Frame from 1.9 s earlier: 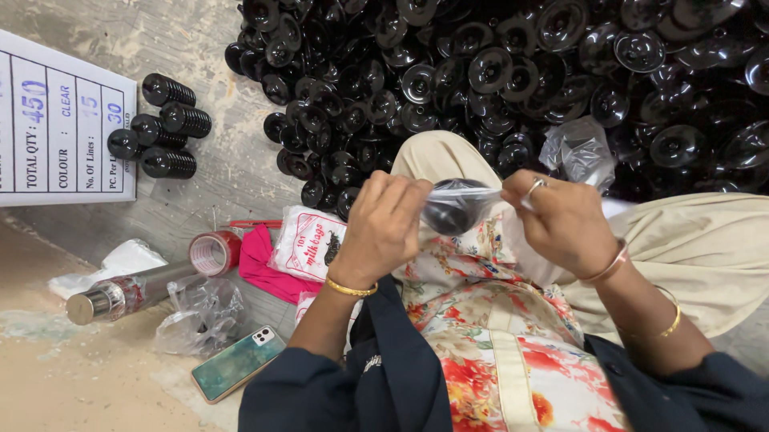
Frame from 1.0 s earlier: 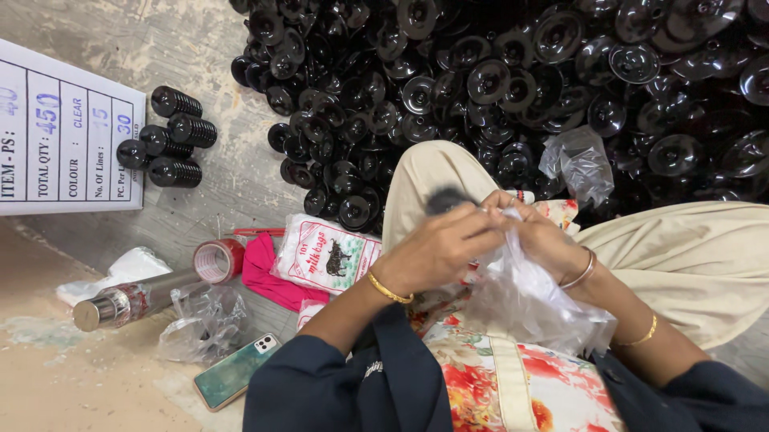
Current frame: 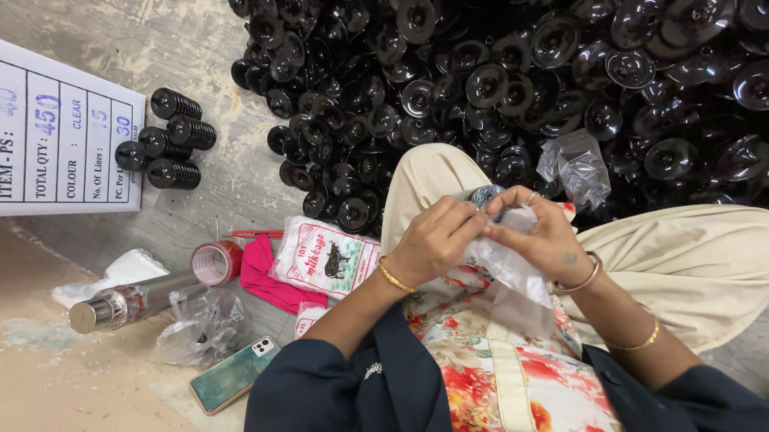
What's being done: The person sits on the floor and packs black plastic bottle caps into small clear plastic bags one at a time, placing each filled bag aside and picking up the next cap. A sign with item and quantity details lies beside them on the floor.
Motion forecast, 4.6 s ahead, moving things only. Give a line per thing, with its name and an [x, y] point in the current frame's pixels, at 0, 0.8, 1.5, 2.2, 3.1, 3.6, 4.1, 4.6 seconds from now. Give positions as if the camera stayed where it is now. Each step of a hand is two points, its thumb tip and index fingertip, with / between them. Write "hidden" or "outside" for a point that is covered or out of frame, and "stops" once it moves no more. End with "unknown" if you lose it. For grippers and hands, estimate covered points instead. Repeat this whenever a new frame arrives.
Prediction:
stack of black caps in a clear bag: [485, 200] [488, 193] [500, 197] [491, 210] [477, 196] [460, 267] [457, 223] [455, 226]
bunch of clear plastic bags: [517, 264] [506, 261] [515, 250] [526, 260] [504, 265] [518, 274] [521, 231] [495, 266]
left hand: [470, 228]/[481, 215] [477, 222]/[485, 205] [476, 220]/[487, 207] [469, 226]/[476, 211] [468, 220]/[473, 215] [449, 248]/[462, 239] [452, 228]/[455, 218] [449, 232]/[451, 220]
right hand: [490, 230]/[494, 215] [496, 218]/[492, 196] [495, 218]/[499, 205] [510, 211]/[511, 210] [480, 230]/[485, 221] [475, 242]/[471, 215] [464, 226]/[468, 204] [463, 231]/[463, 222]

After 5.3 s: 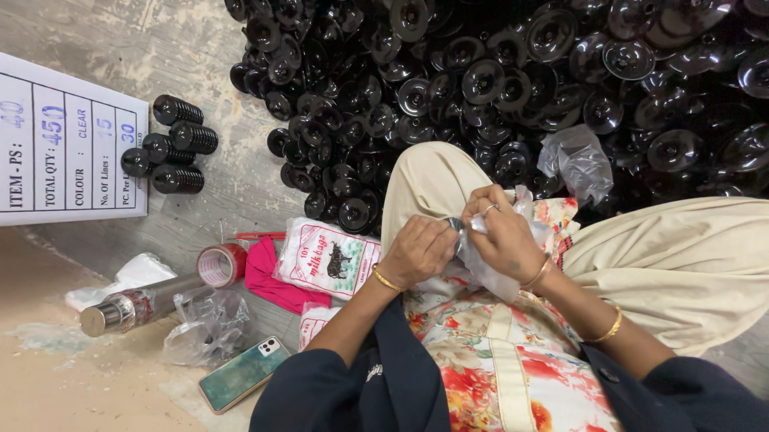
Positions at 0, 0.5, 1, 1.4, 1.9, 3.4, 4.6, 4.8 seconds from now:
stack of black caps in a clear bag: [455, 230] [458, 240] [458, 250] [461, 244] [462, 244] [464, 243] [461, 231] [461, 228]
bunch of clear plastic bags: [505, 258] [524, 229] [498, 267] [532, 227] [529, 227] [506, 269] [539, 228] [544, 230]
left hand: [451, 240]/[452, 230] [453, 233]/[452, 221] [457, 240]/[465, 223] [457, 233]/[457, 224] [459, 236]/[458, 227] [461, 247]/[467, 234] [462, 240]/[462, 231] [458, 240]/[462, 231]
right hand: [469, 228]/[468, 216] [467, 236]/[457, 215] [471, 235]/[459, 220] [471, 241]/[464, 222] [474, 240]/[466, 222] [477, 241]/[472, 214] stops

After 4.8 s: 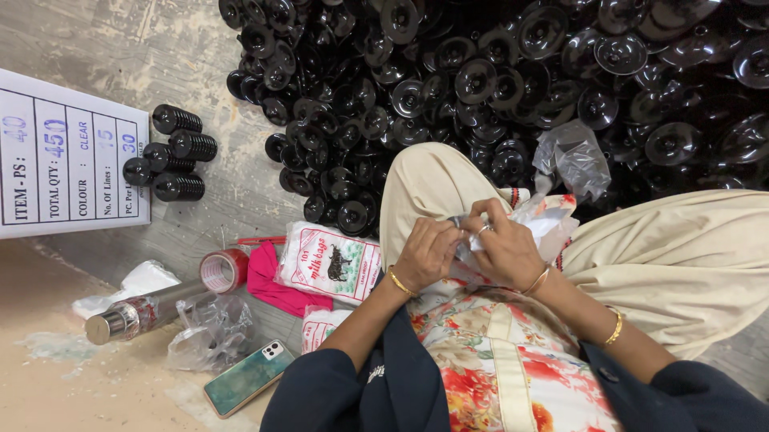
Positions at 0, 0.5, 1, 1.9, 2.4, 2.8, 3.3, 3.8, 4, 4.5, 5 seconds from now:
stack of black caps in a clear bag: [458, 228] [461, 234] [463, 233] [454, 262] [454, 255] [456, 229] [456, 230] [457, 233] [429, 227] [344, 201] hidden
bunch of clear plastic bags: [541, 228] [505, 271] [495, 272] [493, 268] [492, 275] [504, 253] [498, 274] [518, 248] [505, 252] [560, 245] [537, 245]
left hand: [455, 241]/[458, 231] [460, 248]/[464, 239] [459, 240]/[456, 232] [455, 237]/[460, 231] [453, 240]/[457, 232] [454, 232]/[450, 225] [458, 241]/[456, 236] [436, 235]/[436, 231] [396, 221]/[392, 222] [295, 199]/[295, 201] unknown
right hand: [477, 246]/[464, 223] [476, 241]/[473, 239] [477, 245]/[466, 223] [470, 239]/[466, 237] [469, 244]/[470, 235] [470, 232]/[465, 219] [468, 239]/[464, 229] [476, 220]/[481, 211] [497, 218]/[494, 200] [559, 210]/[544, 195] [533, 198]/[524, 189]

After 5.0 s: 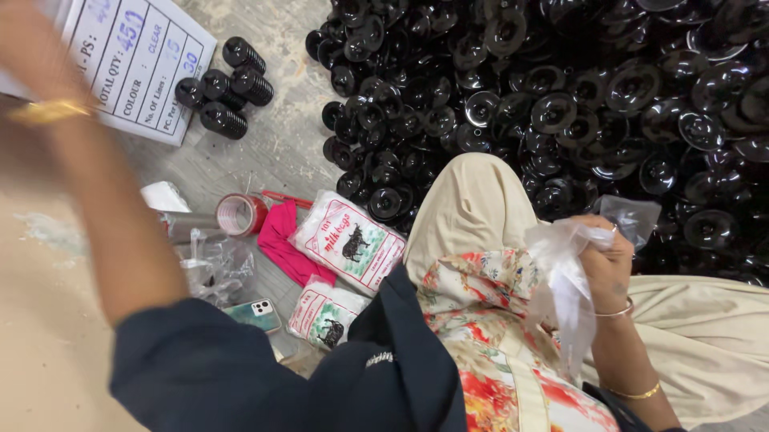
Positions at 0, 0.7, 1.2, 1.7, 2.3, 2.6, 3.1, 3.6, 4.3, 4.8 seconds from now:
bunch of clear plastic bags: [565, 282] [525, 264] [540, 277] [533, 282] [520, 294] [517, 295] [510, 293] [521, 300] [529, 299] [535, 294]
stack of black caps: [223, 120] [223, 120] [223, 120] [223, 120] [228, 120] [231, 121] [278, 146] [284, 145] [467, 206] [468, 198]
right hand: [574, 238]/[569, 226] [536, 219]/[538, 226] [552, 241]/[551, 231] [529, 242]/[534, 245] [509, 242]/[508, 246] [502, 239]/[506, 252] [496, 234]/[499, 247] [513, 237]/[514, 252] [532, 246]/[527, 254] [546, 239]/[537, 249]

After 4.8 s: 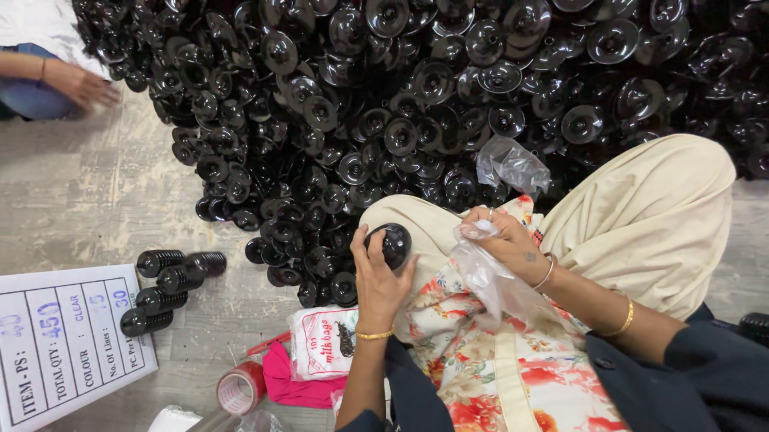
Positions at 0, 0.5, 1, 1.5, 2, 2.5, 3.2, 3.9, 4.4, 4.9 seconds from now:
bunch of clear plastic bags: [495, 278] [486, 276] [469, 294] [476, 320] [473, 263] [475, 238] [502, 178] [501, 288] [508, 314] [506, 248]
stack of black caps: [388, 246] [385, 246] [385, 246] [385, 246] [383, 242] [379, 252] [408, 274] [414, 266] [426, 257] [437, 247]
single clear plastic bag: hidden hidden [440, 279] [438, 322] [411, 275] [387, 255] [404, 275] [413, 264] [440, 278] [436, 252]
left hand: [416, 256]/[379, 230] [408, 264]/[348, 239] [437, 289]/[428, 286] [392, 309]/[380, 302] [358, 259]/[356, 245] [361, 250]/[369, 239] [392, 293]/[384, 276] [383, 275]/[384, 263] [433, 301]/[449, 286] [412, 281]/[426, 267]
right hand: [468, 231]/[470, 242] [463, 230]/[469, 242] [434, 266]/[439, 268] [438, 280]/[468, 281] [404, 241]/[405, 231] [397, 227]/[398, 223] [447, 264]/[421, 248] [437, 248]/[442, 260] [438, 267]/[441, 276] [441, 292]/[434, 282]

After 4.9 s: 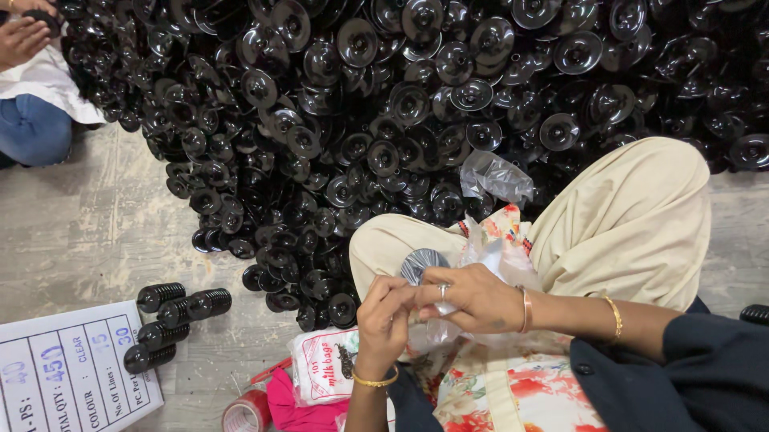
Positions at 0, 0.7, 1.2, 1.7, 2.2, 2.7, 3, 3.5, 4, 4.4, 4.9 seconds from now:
bunch of clear plastic bags: [493, 264] [501, 238] [483, 306] [527, 210] [497, 274] [496, 268] [510, 277] [488, 280] [475, 293] [490, 297] [495, 305]
stack of black caps: [423, 269] [422, 262] [422, 259] [440, 232] [428, 241] [425, 250] [430, 232] [416, 236] [415, 245] [427, 283] [420, 263]
single clear plastic bag: [423, 272] [424, 264] [425, 262] [443, 236] [430, 237] [429, 247] [435, 235] [424, 234] [419, 246] [431, 280] [424, 264]
left hand: [402, 304]/[414, 288] [423, 295]/[422, 286] [420, 291]/[420, 279] [379, 304]/[380, 286] [434, 261]/[406, 238] [411, 256]/[411, 248] [419, 275]/[425, 256] [435, 274]/[441, 258] [426, 263]/[427, 255] [422, 285]/[427, 272] [425, 289]/[427, 267]
right hand: [431, 313]/[423, 303] [445, 290]/[422, 268] [431, 277]/[420, 263] [476, 230]/[458, 222] [447, 212]/[448, 216] [455, 234]/[445, 230] [450, 230]/[453, 230] [453, 234]/[450, 238] [440, 259]/[439, 256] [442, 273]/[441, 268] [444, 277]/[442, 260]

